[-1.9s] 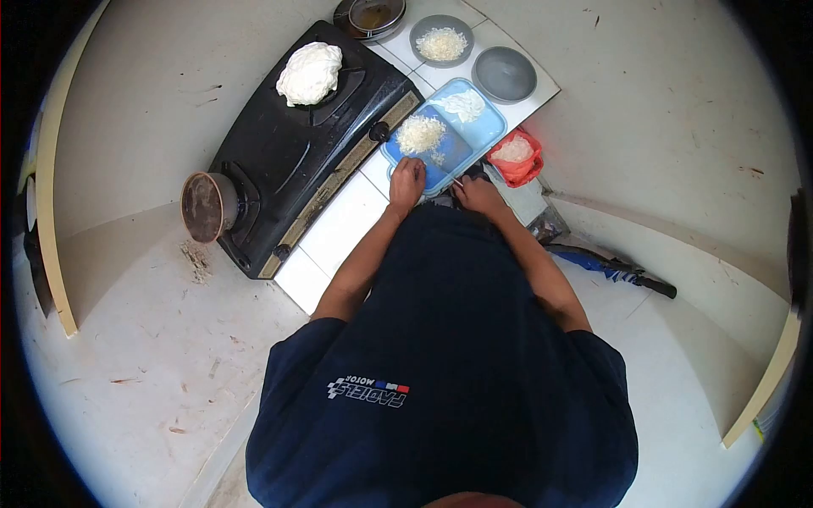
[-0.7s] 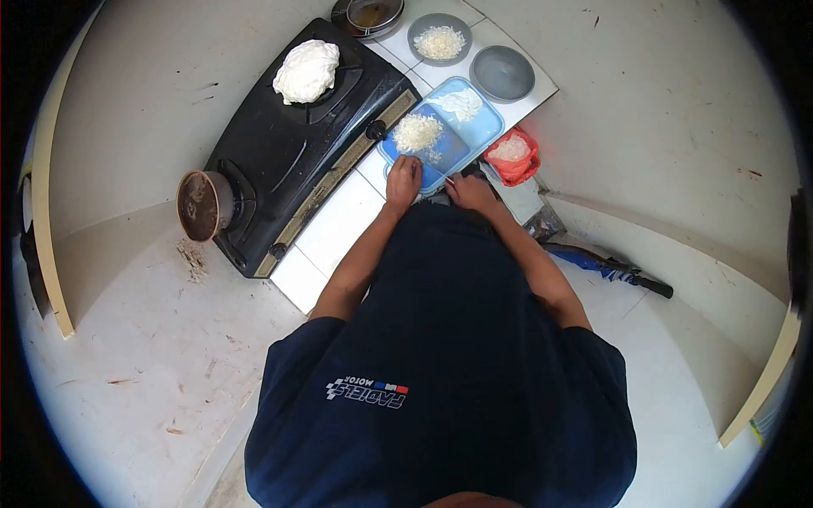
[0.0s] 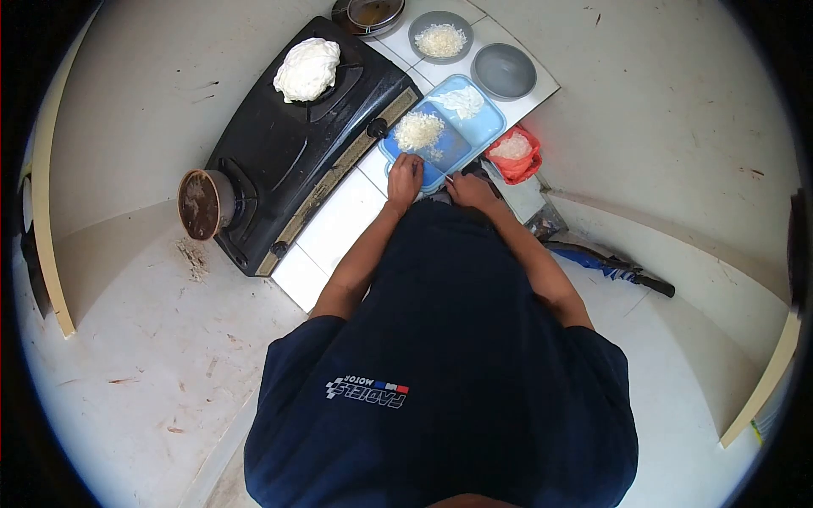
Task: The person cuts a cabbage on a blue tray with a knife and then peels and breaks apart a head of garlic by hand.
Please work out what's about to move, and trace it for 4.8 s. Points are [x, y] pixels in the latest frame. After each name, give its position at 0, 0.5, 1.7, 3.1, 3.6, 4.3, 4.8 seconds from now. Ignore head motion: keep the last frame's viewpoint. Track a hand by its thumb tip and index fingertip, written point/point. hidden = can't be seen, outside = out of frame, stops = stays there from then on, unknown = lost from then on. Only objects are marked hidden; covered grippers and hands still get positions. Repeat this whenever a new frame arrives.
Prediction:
kitchen knife with dark red handle: [442, 173] [443, 173] [447, 174] [439, 172] [448, 167] [443, 142] [463, 144]
left hand: [420, 162]/[420, 161] [420, 164]/[420, 161] [420, 164]/[420, 162] [419, 166]/[419, 162] [416, 165]/[416, 163] [408, 170]/[402, 154] [431, 168]/[436, 136]
right hand: [445, 185]/[457, 182] [444, 183]/[456, 179] [450, 185]/[462, 183] [442, 185]/[453, 184] [454, 178]/[465, 175] [456, 145]/[461, 138] [480, 151]/[482, 143]

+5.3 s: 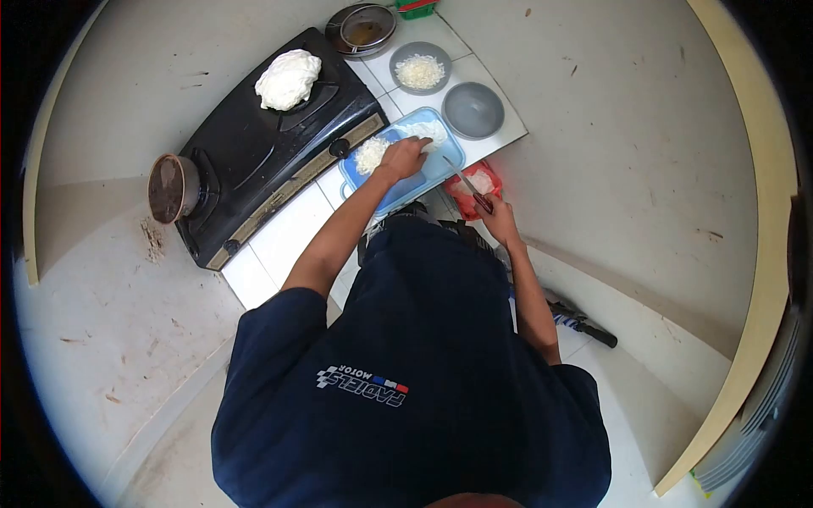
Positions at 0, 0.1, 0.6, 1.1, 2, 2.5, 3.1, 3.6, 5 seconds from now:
kitchen knife with dark red handle: [466, 183] [475, 189] [477, 190] [468, 150] [406, 151] [412, 130] [409, 153] [394, 159] [415, 207]
pale cabbage leaf: [427, 131] [425, 131] [419, 136] [415, 146] [391, 187] [387, 169] [393, 188] [386, 188] [391, 194]
left hand: [424, 157]/[431, 142] [434, 160]/[441, 147] [427, 157]/[433, 142] [406, 142]/[406, 135] [373, 194]/[364, 181] [382, 172]/[379, 165] [371, 194]/[366, 187] [379, 199]/[366, 196] [379, 193]/[366, 207]
right hand: [473, 204]/[479, 201] [481, 209]/[485, 205] [479, 211]/[485, 212] [459, 173]/[459, 177] [404, 177]/[412, 170] [403, 161]/[413, 160] [407, 183]/[413, 172] [403, 177]/[413, 176] [425, 221]/[436, 216]

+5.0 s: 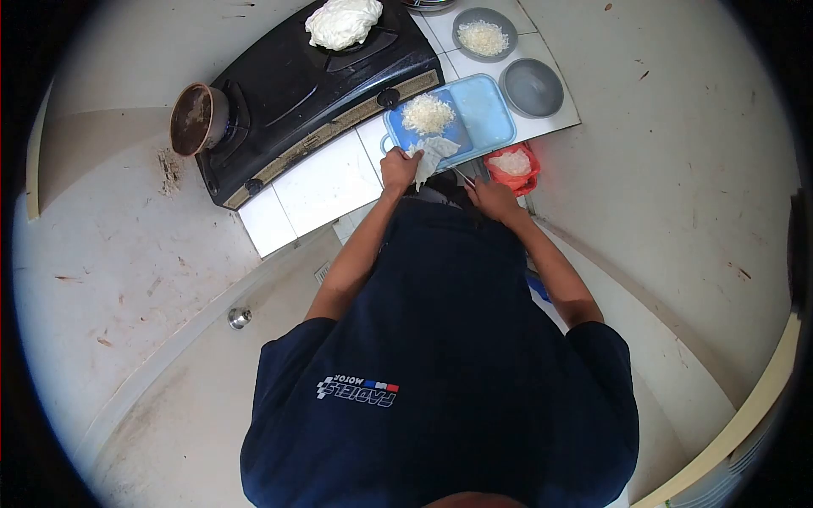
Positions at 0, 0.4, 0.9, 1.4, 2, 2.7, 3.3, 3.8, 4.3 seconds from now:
kitchen knife with dark red handle: [459, 173] [455, 168] [472, 162] [451, 165] [448, 169] [440, 160] [433, 156] [434, 155] [442, 152]
left hand: [423, 151]/[406, 164] [417, 153]/[404, 161] [424, 159]/[415, 152] [421, 161]/[412, 160] [423, 159]/[413, 161] [422, 157]/[412, 160] [423, 159]/[412, 162] [421, 160]/[410, 162] [410, 168]/[403, 166]
right hand: [466, 189]/[478, 186] [463, 182]/[475, 180] [476, 175]/[485, 172] [454, 178]/[463, 174] [454, 184]/[467, 182] [449, 175]/[462, 172] [441, 170]/[453, 166] [442, 170]/[455, 168] [452, 170]/[465, 167]

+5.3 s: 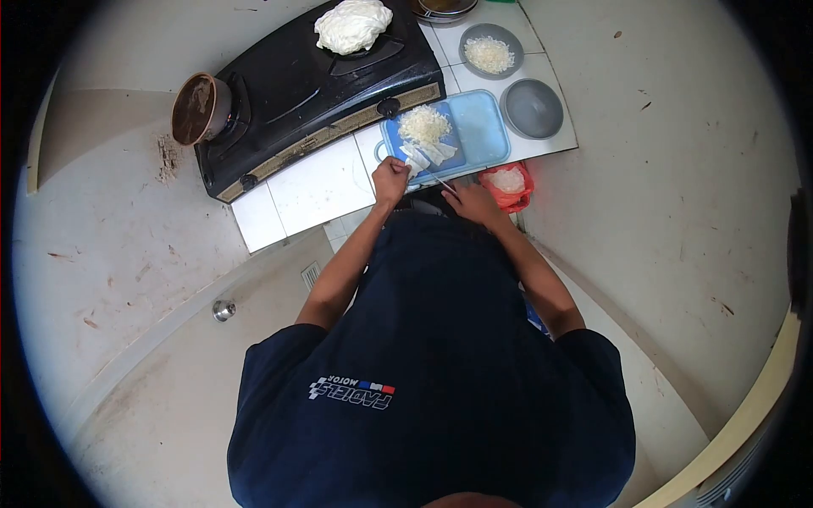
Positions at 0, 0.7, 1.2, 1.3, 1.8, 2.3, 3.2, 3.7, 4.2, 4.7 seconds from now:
kitchen knife with dark red handle: [438, 180] [423, 172] [422, 172] [422, 171] [454, 171] [491, 177] [486, 193] [483, 189] [486, 195] [499, 215]
pale cabbage leaf: [426, 155] [425, 155] [424, 155] [424, 155] [420, 155] [444, 152] [440, 155] [425, 162] [445, 160] [485, 128]
left hand: [408, 166]/[402, 167] [407, 166]/[401, 166] [409, 169]/[403, 169] [408, 170]/[402, 169] [396, 165]/[393, 162] [437, 155]/[443, 150] [441, 152]/[449, 148] [418, 163]/[428, 161] [448, 161]/[454, 148] [494, 122]/[488, 113]
right hand: [445, 194]/[454, 186] [428, 183]/[440, 180] [428, 185]/[440, 183] [430, 184]/[441, 182] [459, 189]/[466, 190] [487, 199]/[489, 204] [475, 211]/[474, 219] [473, 209]/[474, 215] [475, 214]/[473, 222] [486, 231]/[480, 240]

